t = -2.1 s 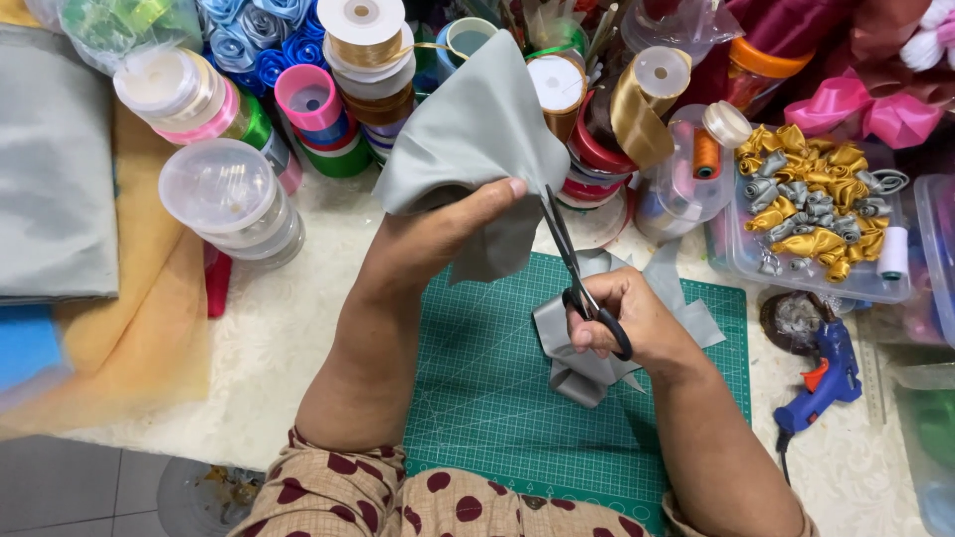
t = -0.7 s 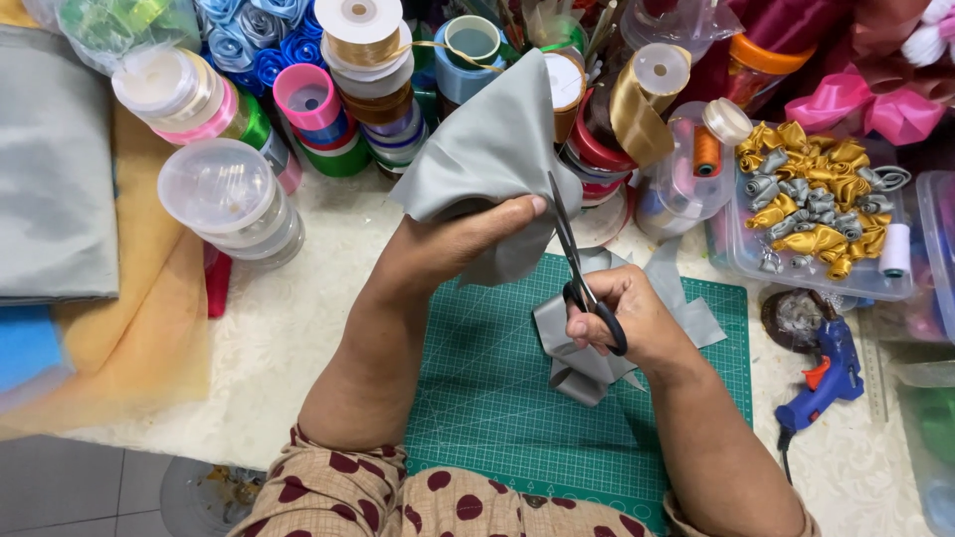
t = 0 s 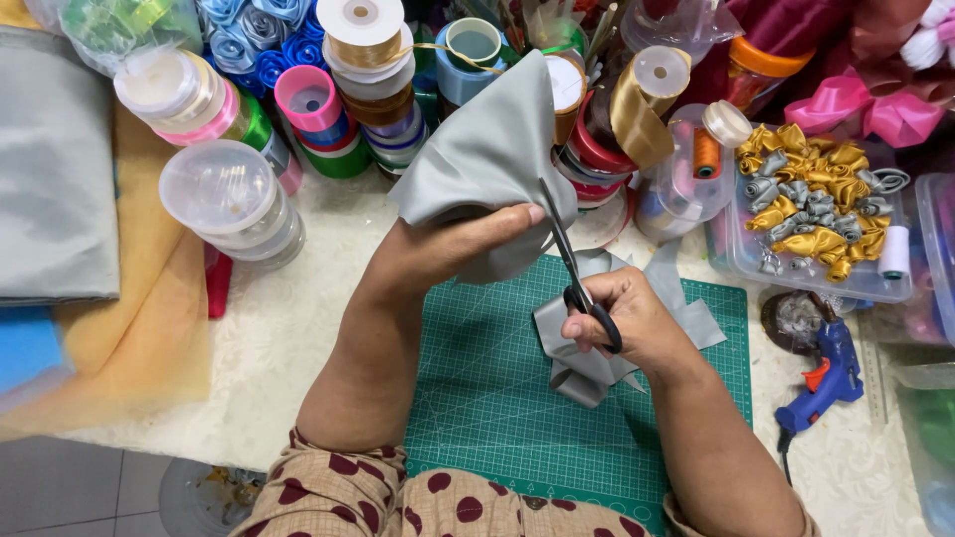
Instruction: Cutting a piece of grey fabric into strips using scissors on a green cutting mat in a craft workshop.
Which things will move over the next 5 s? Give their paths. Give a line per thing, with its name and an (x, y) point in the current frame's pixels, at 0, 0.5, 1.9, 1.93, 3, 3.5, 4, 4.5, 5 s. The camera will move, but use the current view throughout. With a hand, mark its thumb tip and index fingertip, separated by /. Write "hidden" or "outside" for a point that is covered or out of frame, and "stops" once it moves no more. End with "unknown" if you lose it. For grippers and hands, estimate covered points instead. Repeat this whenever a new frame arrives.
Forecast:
grey fabric piece: (485, 157) (489, 157) (490, 163) (490, 163) (506, 167) (496, 148) (515, 158) (508, 158) (493, 146)
left hand: (555, 211)/(528, 170) (520, 116)/(485, 128) (522, 181)/(527, 147) (525, 183)/(530, 149) (551, 190)/(546, 154) (500, 145)/(500, 118) (524, 176)/(528, 142) (516, 180)/(523, 149) (473, 142)/(491, 130)

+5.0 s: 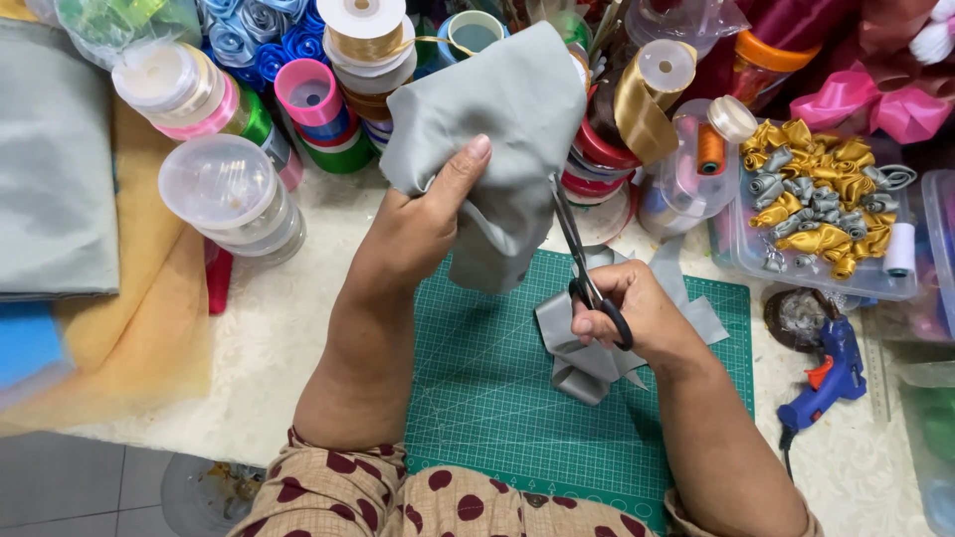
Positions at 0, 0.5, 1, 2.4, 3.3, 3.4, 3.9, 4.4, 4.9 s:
black-handled scissors: (580, 268) (586, 267) (590, 263) (583, 263) (597, 259) (596, 259) (594, 259) (606, 256) (611, 251)
grey fabric piece: (495, 142) (514, 151) (534, 161) (503, 144) (537, 156) (536, 156) (531, 152) (556, 164) (562, 163)
left hand: (476, 137)/(493, 125) (504, 142)/(520, 135) (527, 147)/(539, 150) (464, 111)/(491, 104) (487, 140)/(515, 121) (487, 138)/(516, 117) (491, 138)/(518, 107) (488, 150)/(518, 136) (501, 147)/(535, 140)
right hand: (562, 328)/(579, 327) (564, 322)/(580, 323) (566, 318)/(582, 317) (559, 314)/(581, 319) (570, 309)/(585, 315) (569, 309)/(586, 314) (567, 305)/(586, 314) (578, 310)/(587, 312) (579, 299)/(588, 307)

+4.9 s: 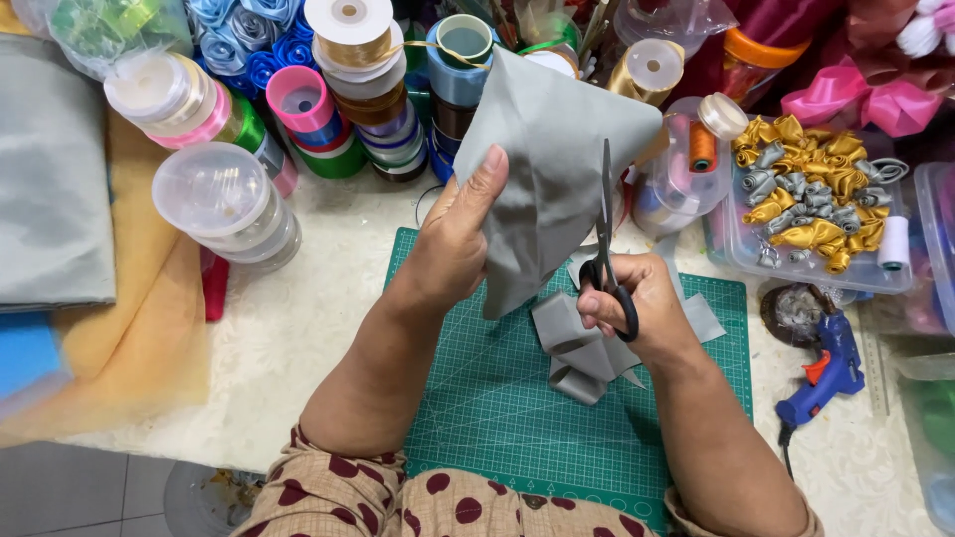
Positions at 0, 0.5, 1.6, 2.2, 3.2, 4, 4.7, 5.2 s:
grey fabric piece: (552, 164) (552, 164) (559, 172) (564, 178) (563, 177) (555, 176) (577, 190) (577, 189)
left hand: (490, 150)/(525, 142) (489, 152)/(526, 141) (494, 140)/(543, 142) (511, 150)/(558, 142) (481, 170)/(539, 159) (490, 155)/(539, 147) (518, 166)/(566, 145) (517, 166)/(565, 143)

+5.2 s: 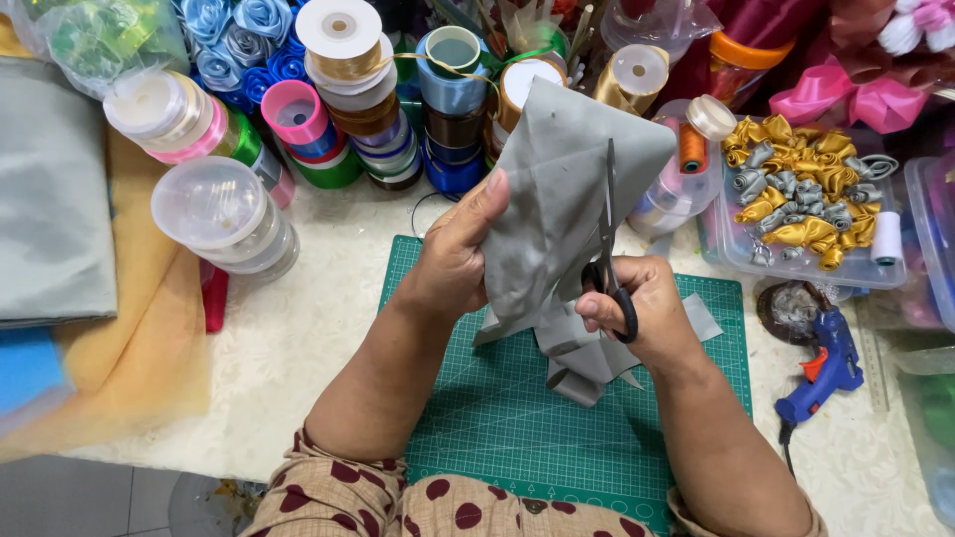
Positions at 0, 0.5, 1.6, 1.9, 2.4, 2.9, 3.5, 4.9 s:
black-handled scissors: (607, 251) (615, 288) (594, 258) (592, 257) (590, 256) (598, 256) (611, 252) (573, 280)
grey fabric piece: (564, 194) (522, 234) (548, 231) (543, 230) (545, 230) (555, 239) (568, 239) (547, 240)
left hand: (504, 174)/(551, 149) (417, 148)/(516, 201) (523, 176)/(566, 153) (519, 179)/(556, 148) (519, 180)/(557, 146) (526, 188)/(559, 164) (549, 206)/(594, 194) (528, 204)/(569, 174)
right hand: (573, 302)/(590, 311) (597, 341)/(621, 335) (568, 318)/(579, 319) (564, 311)/(578, 315) (558, 309)/(578, 320) (572, 317)/(582, 318) (578, 305)/(586, 310) (547, 328)/(569, 330)

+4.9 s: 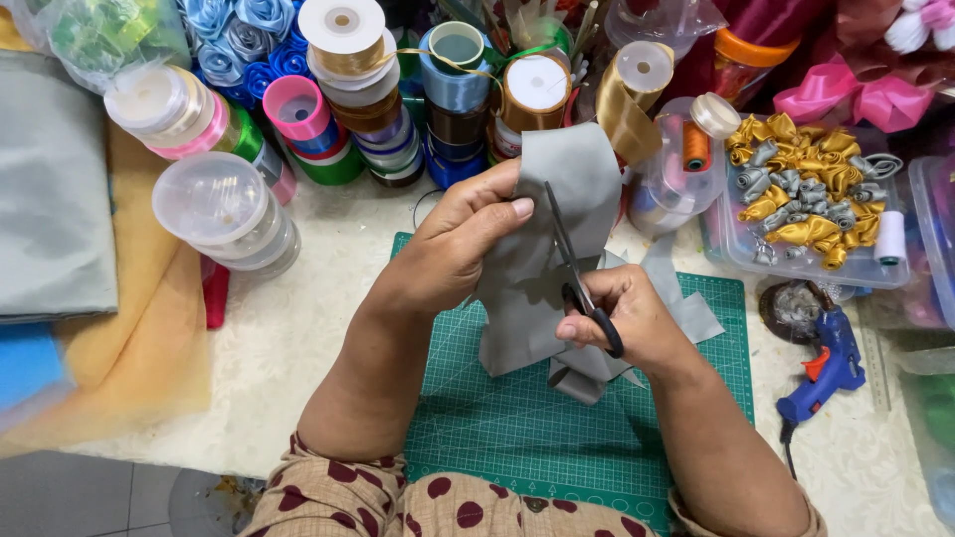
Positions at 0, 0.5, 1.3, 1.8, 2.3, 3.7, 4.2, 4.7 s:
black-handled scissors: (575, 279) (570, 279) (577, 275) (574, 272) (580, 269) outside outside (804, 261)
grey fabric piece: (549, 239) (548, 239) (558, 247) (556, 242) (563, 245) (747, 289) (726, 369) (619, 274)
left hand: (530, 202)/(572, 172) (530, 203)/(575, 170) (549, 213)/(599, 166) (539, 213)/(583, 148) (544, 221)/(579, 152) (679, 332)/(676, 333) (700, 451)/(721, 432) (612, 271)/(609, 216)
right hand: (548, 327)/(570, 329) (541, 327)/(563, 332) (546, 325)/(561, 327) (544, 319)/(564, 323) (541, 313)/(565, 328) (913, 243)/(875, 238) outside/(941, 258) (659, 294)/(686, 258)

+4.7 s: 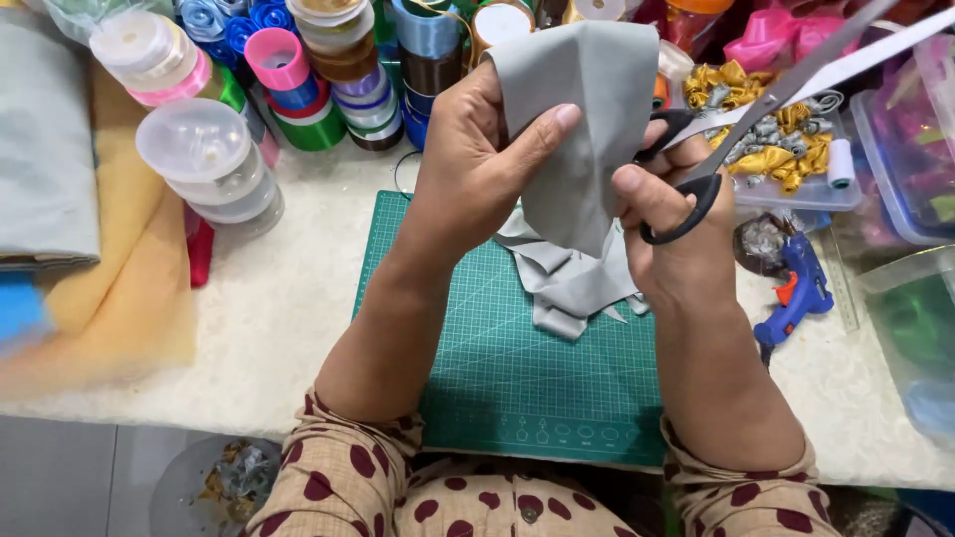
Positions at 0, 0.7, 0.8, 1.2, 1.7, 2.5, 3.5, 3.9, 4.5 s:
black-handled scissors: (746, 119) (859, 358) (843, 364) (786, 384) (732, 403) (530, 226) (541, 227) (542, 222) (537, 218)
grey fabric piece: (579, 127) (518, 104) (515, 103) (500, 101) (448, 64) (331, 44) (332, 60) (328, 60) (322, 57)
left hand: (570, 115)/(566, 75) (533, 188)/(511, 36) (527, 198)/(510, 36) (526, 210)/(511, 43) (500, 147)/(463, 43) (415, 107)/(361, 38) (415, 124)/(341, 29) (412, 124)/(342, 29) (413, 118)/(354, 47)
right hand: (622, 174)/(645, 143) (848, 442)/(819, 333) unknown

